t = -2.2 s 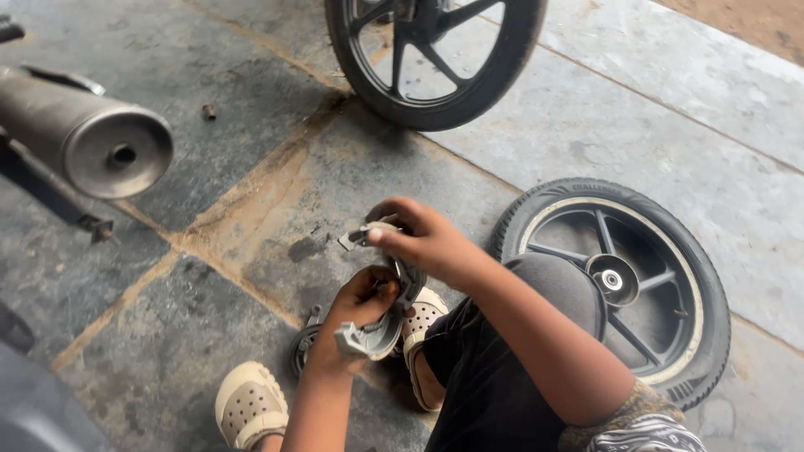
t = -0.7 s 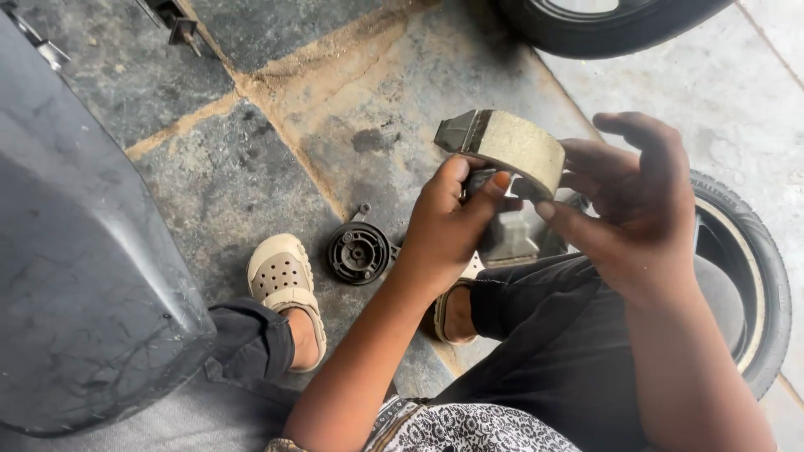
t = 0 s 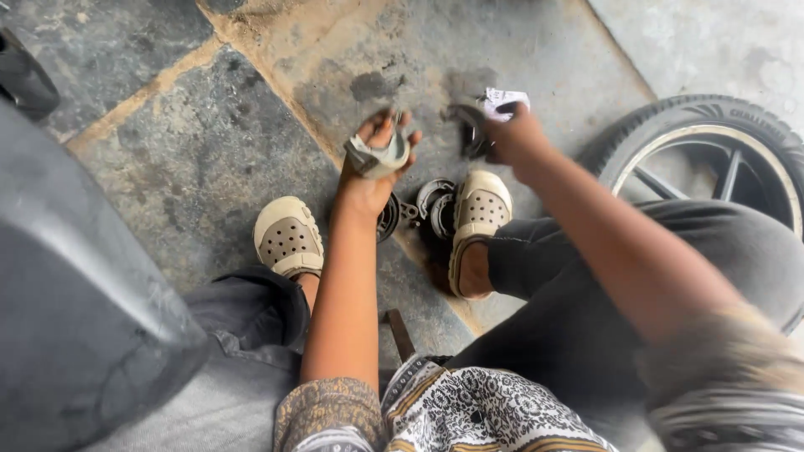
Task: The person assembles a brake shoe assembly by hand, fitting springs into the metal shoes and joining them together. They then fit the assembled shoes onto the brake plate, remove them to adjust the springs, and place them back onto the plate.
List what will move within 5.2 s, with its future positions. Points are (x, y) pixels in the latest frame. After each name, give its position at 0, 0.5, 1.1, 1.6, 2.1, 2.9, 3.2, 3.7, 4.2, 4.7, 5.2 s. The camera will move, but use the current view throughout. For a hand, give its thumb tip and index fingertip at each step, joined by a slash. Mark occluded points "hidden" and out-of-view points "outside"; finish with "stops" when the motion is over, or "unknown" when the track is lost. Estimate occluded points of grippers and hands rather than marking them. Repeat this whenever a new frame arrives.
curved metal brake shoe: (378, 158) (372, 184) (373, 188) (369, 177) (367, 159) (375, 162) (364, 155) (360, 157) (361, 162) (399, 188) (398, 169)
curved metal brake shoe: (471, 126) (424, 143) (431, 153) (431, 153) (431, 153) (431, 153) (431, 153) (431, 153) (431, 153) (424, 158) (441, 146)
small brake spring: hidden hidden (373, 178) (369, 178) (378, 141) (378, 174) (376, 174) (371, 174) (367, 174) hidden hidden
left hand: (389, 129)/(392, 115) (367, 171)/(359, 160) (350, 142)/(350, 140) (336, 141)/(327, 128) (331, 127)/(309, 104) (359, 121)/(330, 88) (343, 110)/(305, 81) (344, 120)/(305, 93) (341, 134)/(299, 115) (401, 155)/(370, 136) (394, 163)/(366, 155)
right hand: (486, 119)/(499, 111) (429, 156)/(442, 142) (371, 149)/(367, 161) (363, 166)/(367, 159) (386, 134)/(385, 132) (381, 171)/(377, 161) (381, 161)/(382, 148) (368, 166)/(375, 155) (372, 174)/(379, 163) (439, 145)/(439, 153) (444, 156)/(459, 150)

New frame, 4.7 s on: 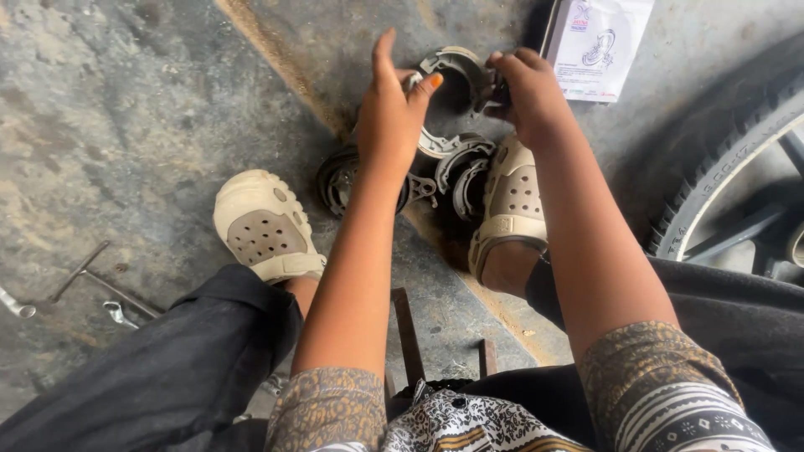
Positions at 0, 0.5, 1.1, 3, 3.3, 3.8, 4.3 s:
curved metal brake shoe: (430, 141) (429, 98) (439, 61) (507, 152) stops
curved metal brake shoe: (467, 65) (495, 35) (505, 45) (575, 145) stops
round black brake plate: (352, 183) (352, 183) (352, 183) (394, 177) (399, 162) (405, 189) (368, 162)
left hand: (435, 75)/(386, 32) (422, 82)/(379, 61) (446, 84)/(423, 73) (387, 166)/(324, 142) (365, 139)/(331, 136) (366, 145)/(363, 144) (368, 137)/(348, 139)
right hand: (497, 52)/(493, 62) (499, 62)/(524, 53) (499, 69)/(528, 67) outside (782, 297)/outside (705, 294)/(796, 212) (631, 284)/(647, 198)

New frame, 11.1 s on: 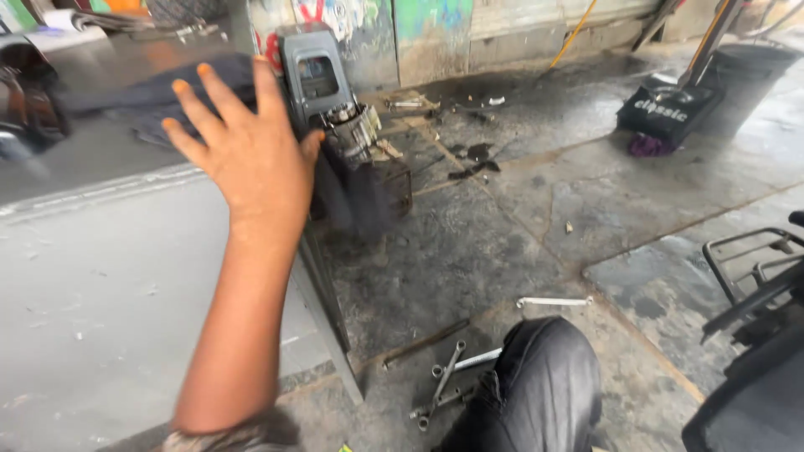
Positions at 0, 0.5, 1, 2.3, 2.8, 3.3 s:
dark cloth rag: (188, 100) (337, 157) (530, 310) outside outside outside
left hand: (314, 126)/(242, 56) (336, 148)/(333, 129) (541, 334)/(538, 321) outside outside outside

